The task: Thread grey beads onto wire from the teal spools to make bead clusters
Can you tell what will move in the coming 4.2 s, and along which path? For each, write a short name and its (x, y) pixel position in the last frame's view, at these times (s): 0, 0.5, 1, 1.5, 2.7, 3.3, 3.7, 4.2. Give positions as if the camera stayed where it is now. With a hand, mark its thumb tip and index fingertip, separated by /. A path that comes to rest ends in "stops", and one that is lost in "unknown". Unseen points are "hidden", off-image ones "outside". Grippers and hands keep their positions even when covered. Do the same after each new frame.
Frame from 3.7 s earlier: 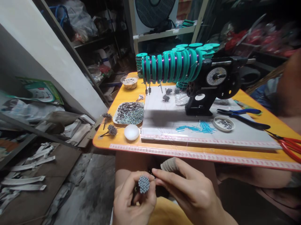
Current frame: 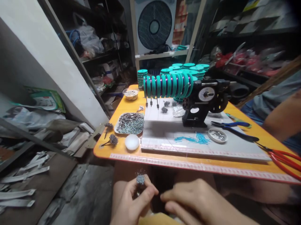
grey bead cluster on wire: (141, 179) (126, 196) (126, 196) (124, 191) (140, 175) (132, 180) (138, 181) (116, 177)
left hand: (156, 184)/(150, 192) (135, 201)/(132, 211) (132, 200)/(132, 205) (132, 190)/(134, 195) (146, 179)/(143, 180) (142, 184)/(139, 184) (150, 183)/(144, 187) (127, 177)/(123, 184)
right hand: (175, 192)/(160, 190) (141, 201)/(139, 193) (142, 143)/(143, 140) (137, 147)/(139, 144) (153, 174)/(146, 179) (161, 179)/(154, 178) (158, 187)/(149, 186) (163, 181)/(155, 183)

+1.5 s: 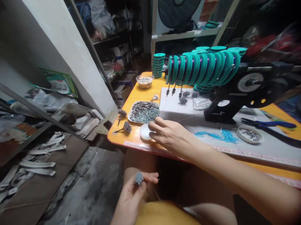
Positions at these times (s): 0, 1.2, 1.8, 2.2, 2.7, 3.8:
grey bead cluster on wire: (139, 178) (157, 166) (150, 170) (158, 173) (134, 166) (149, 170)
left hand: (148, 179)/(148, 183) (166, 171)/(159, 171) (163, 176)/(155, 174) (174, 178)/(161, 178) (148, 168)/(141, 173) (164, 175)/(156, 182)
right hand: (154, 137)/(155, 134) (177, 169)/(169, 173) (187, 175)/(178, 173) (183, 183)/(173, 180) (191, 178)/(181, 179) (182, 188)/(170, 179)

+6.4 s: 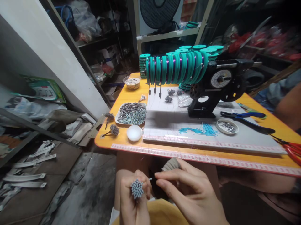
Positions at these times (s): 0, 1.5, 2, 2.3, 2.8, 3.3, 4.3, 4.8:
grey bead cluster on wire: (137, 189) (127, 167) (133, 190) (136, 190) (145, 184) (146, 183) (129, 113) (122, 114)
left hand: (142, 185)/(144, 186) (141, 169)/(136, 175) (139, 183)/(139, 181) (141, 185)/(140, 182) (150, 185)/(150, 186) (150, 181)/(150, 186) (135, 117)/(129, 119) (139, 119)/(136, 120)
right hand: (163, 178)/(155, 178) (163, 184)/(152, 176) (170, 182)/(161, 182) (170, 181)/(161, 181) (165, 181)/(158, 180) (163, 182)/(155, 179) (171, 178)/(164, 180) (171, 173)/(164, 175)

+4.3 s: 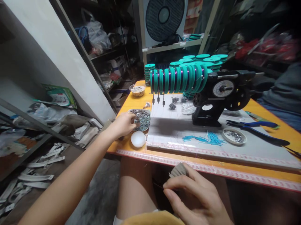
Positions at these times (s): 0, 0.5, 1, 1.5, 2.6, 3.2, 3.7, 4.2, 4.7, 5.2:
grey bead cluster on wire: (134, 120) (128, 121) (137, 171) (133, 180) hidden hidden (147, 171) (146, 175) (142, 178) (149, 180)
left hand: (140, 124)/(133, 125) (143, 126)/(140, 126) (160, 181)/(150, 176) (160, 185)/(143, 184) unknown
right hand: (173, 186)/(166, 188) (173, 182)/(166, 183) (170, 183)/(165, 185) (173, 185)/(163, 184) (166, 122)/(158, 115) unknown

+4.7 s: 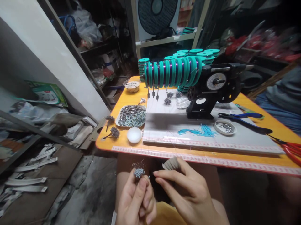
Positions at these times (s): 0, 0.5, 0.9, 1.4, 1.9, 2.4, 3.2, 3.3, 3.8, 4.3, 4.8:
grey bead cluster on wire: (139, 173) (146, 174) (103, 170) (146, 175) (134, 179) (135, 178) (142, 179) (137, 179) (142, 175) (149, 178) (132, 170)
left hand: (149, 178)/(145, 183) (159, 180)/(154, 180) (120, 171)/(118, 185) (154, 179)/(148, 185) (139, 178)/(133, 190) (140, 178)/(134, 189) (149, 177)/(144, 191) (142, 175)/(136, 190) (152, 181)/(147, 181) (154, 180)/(150, 187) (142, 173)/(139, 181)
right hand: (164, 177)/(155, 175) (163, 180)/(153, 182) (174, 174)/(173, 181) (155, 177)/(147, 174) (164, 176)/(157, 176) (166, 178)/(159, 178) (160, 182)/(151, 184) (163, 185)/(158, 190) (157, 176)/(155, 181) (155, 177)/(147, 179) (163, 178)/(155, 184)

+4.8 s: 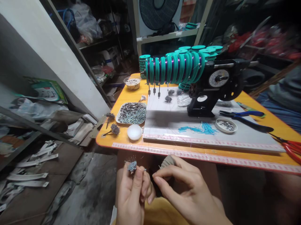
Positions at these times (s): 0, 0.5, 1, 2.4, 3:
grey bead cluster on wire: (132, 167) (134, 171) hidden (132, 175) (140, 178)
right hand: (163, 175)/(155, 181) (160, 173)/(155, 183) (155, 177)/(149, 181) (162, 175)/(154, 178) (160, 174)/(152, 176)

